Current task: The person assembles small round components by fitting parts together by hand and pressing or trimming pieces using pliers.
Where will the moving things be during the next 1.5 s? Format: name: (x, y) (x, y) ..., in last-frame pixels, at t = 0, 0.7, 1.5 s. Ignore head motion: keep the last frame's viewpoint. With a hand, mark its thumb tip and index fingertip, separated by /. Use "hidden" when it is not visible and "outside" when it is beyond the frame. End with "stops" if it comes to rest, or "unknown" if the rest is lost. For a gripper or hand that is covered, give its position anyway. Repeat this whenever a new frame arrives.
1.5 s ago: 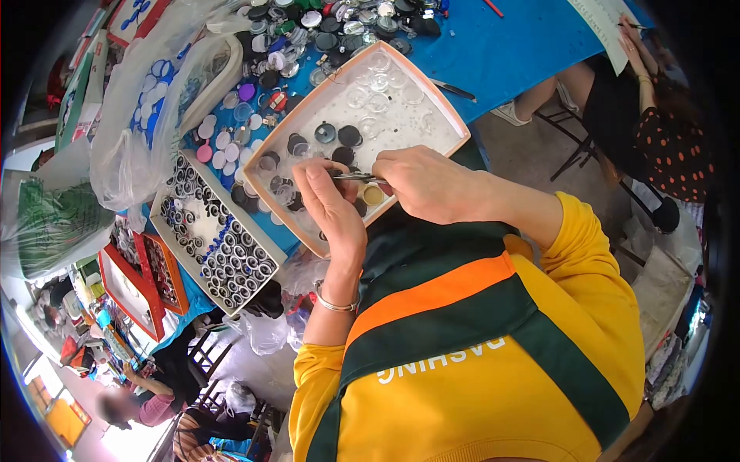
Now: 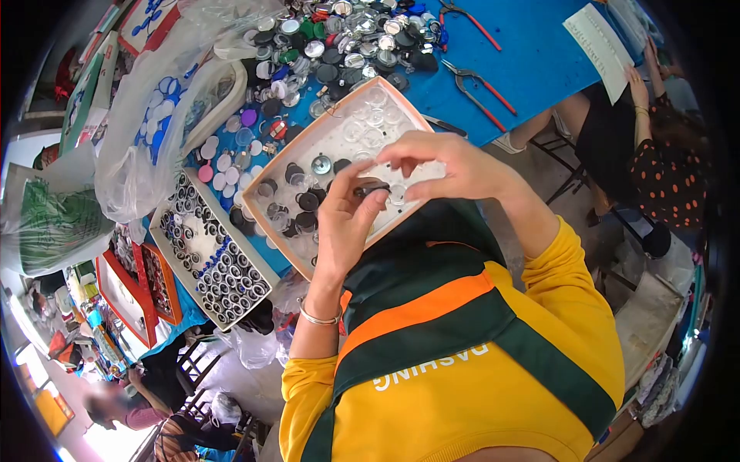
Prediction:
black round component: (371, 189) (372, 205) (365, 175)
left hand: (390, 199)/(363, 160) (373, 208)/(364, 162) (362, 181)/(359, 159)
right hand: (411, 193)/(388, 163) (382, 192)/(367, 181) (409, 138)/(407, 126)

